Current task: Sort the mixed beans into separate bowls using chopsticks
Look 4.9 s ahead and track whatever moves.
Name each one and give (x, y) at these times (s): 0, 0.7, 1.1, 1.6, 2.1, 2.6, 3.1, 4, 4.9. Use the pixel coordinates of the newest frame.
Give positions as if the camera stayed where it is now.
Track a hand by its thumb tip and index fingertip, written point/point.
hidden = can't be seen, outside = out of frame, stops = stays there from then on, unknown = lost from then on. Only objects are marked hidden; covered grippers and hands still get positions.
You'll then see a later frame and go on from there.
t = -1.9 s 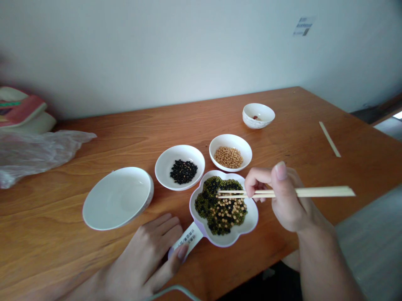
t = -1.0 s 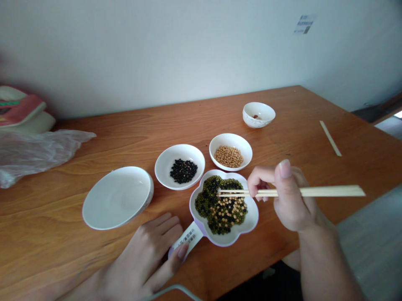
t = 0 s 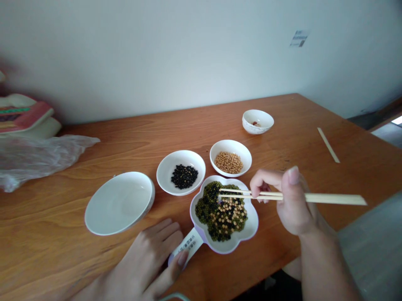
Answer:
pair of wooden chopsticks: (281, 196) (276, 193) (276, 193) (276, 193) (277, 193) (291, 196) (277, 192) (276, 193) (310, 190)
right hand: (287, 171)/(260, 204) (279, 168)/(255, 201) (283, 169)/(257, 202) (282, 168)/(256, 202) (278, 169)/(256, 202) (302, 168)/(264, 202) (281, 168)/(257, 201) (277, 168)/(258, 203) outside/(296, 192)

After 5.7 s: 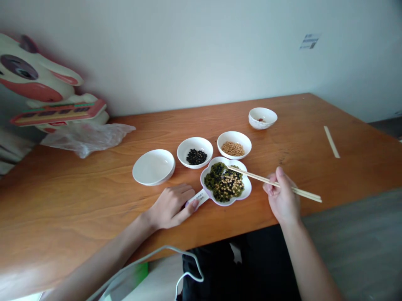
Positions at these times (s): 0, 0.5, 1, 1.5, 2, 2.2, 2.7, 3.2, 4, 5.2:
pair of wooden chopsticks: (271, 182) (269, 177) (270, 177) (272, 174) (280, 180) (279, 181) (279, 181) (278, 181) (281, 182) (274, 187)
left hand: (196, 202)/(191, 208) (198, 200)/(191, 207) (194, 200)/(194, 203) (194, 200)/(193, 210) (194, 200)/(194, 210) (194, 200)/(194, 210) (194, 200)/(194, 210) (194, 200)/(194, 211) (198, 197)/(197, 201) (201, 203)/(197, 196)
right hand: (279, 168)/(273, 184) (278, 170)/(272, 181) (279, 176)/(275, 180) (284, 175)/(278, 173) (295, 174)/(282, 178) (294, 174)/(284, 180) (295, 175)/(285, 181) (295, 175)/(285, 181) (293, 175)/(284, 181) (286, 181)/(275, 187)

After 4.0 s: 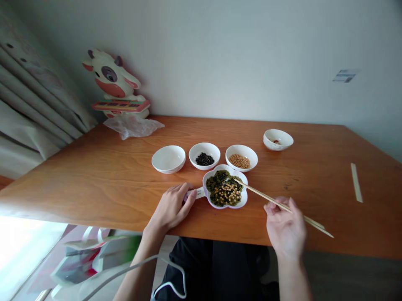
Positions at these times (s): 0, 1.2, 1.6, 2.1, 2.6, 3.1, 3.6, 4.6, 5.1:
pair of wooden chopsticks: (278, 203) (270, 207) (270, 206) (268, 202) (269, 204) (269, 207) (270, 208) (263, 200) (260, 208)
left hand: (196, 193)/(194, 197) (197, 199)/(196, 193) (197, 199)/(199, 190) (197, 201)/(202, 190) (197, 201)/(203, 189) (195, 202)/(201, 190) (194, 203)/(199, 190) (195, 202)/(200, 191) (191, 196)/(187, 200)
right hand: (292, 200)/(280, 202) (283, 203)/(271, 206) (284, 201)/(273, 205) (287, 198)/(275, 203) (286, 199)/(275, 204) (283, 198)/(272, 210) (284, 200)/(271, 210) (266, 194)/(254, 200) (258, 200)/(246, 203)

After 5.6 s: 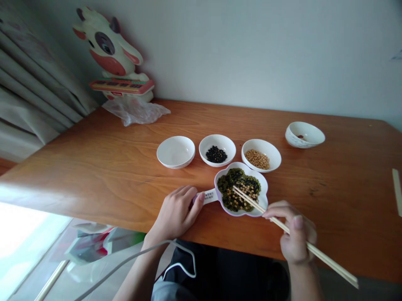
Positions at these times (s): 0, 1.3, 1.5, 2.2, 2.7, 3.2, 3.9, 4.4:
pair of wooden chopsticks: (283, 227) (282, 227) (287, 229) (304, 216) (307, 220) (285, 230) (279, 229) (278, 228)
right hand: (297, 219)/(266, 219) (290, 215)/(267, 222) (300, 219)/(273, 225) (324, 210)/(289, 203) (327, 213)/(292, 207) (303, 226)/(268, 224) (295, 221)/(261, 224) (295, 220)/(262, 223)

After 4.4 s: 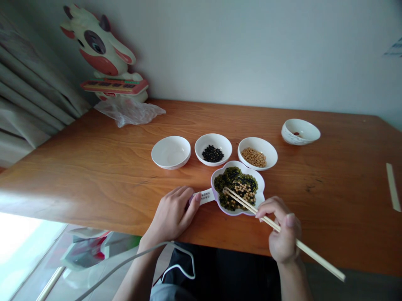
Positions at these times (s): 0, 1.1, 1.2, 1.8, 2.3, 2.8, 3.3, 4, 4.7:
pair of wooden chopsticks: (275, 227) (282, 227) (282, 228) (280, 229) (281, 230) (281, 229) (293, 234) (271, 120) (250, 157)
right hand: (291, 218)/(259, 222) (294, 214)/(265, 224) (294, 214)/(265, 224) (298, 217)/(262, 224) (304, 220)/(264, 227) (305, 218)/(264, 225) (333, 231)/(274, 230) (255, 95)/(251, 136) (225, 149)/(253, 169)

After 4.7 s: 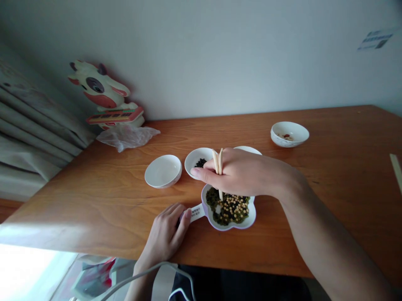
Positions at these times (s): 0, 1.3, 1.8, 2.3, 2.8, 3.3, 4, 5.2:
pair of wooden chopsticks: (220, 174) (200, 179) (199, 180) (200, 180) (198, 182) (197, 185) (197, 184) (196, 188)
left hand: (190, 213)/(185, 225) (189, 213)/(185, 226) (189, 213)/(186, 225) (190, 213)/(186, 225) (190, 213)/(190, 221) (190, 213)/(193, 218) (190, 212)/(192, 219) (190, 212)/(190, 221)
right hand: (196, 169)/(226, 184) (188, 183)/(204, 198) (188, 185)/(200, 197) (187, 184)/(202, 198) (184, 185)/(198, 199) (183, 187)/(208, 204) (183, 184)/(205, 203) (178, 185)/(204, 208)

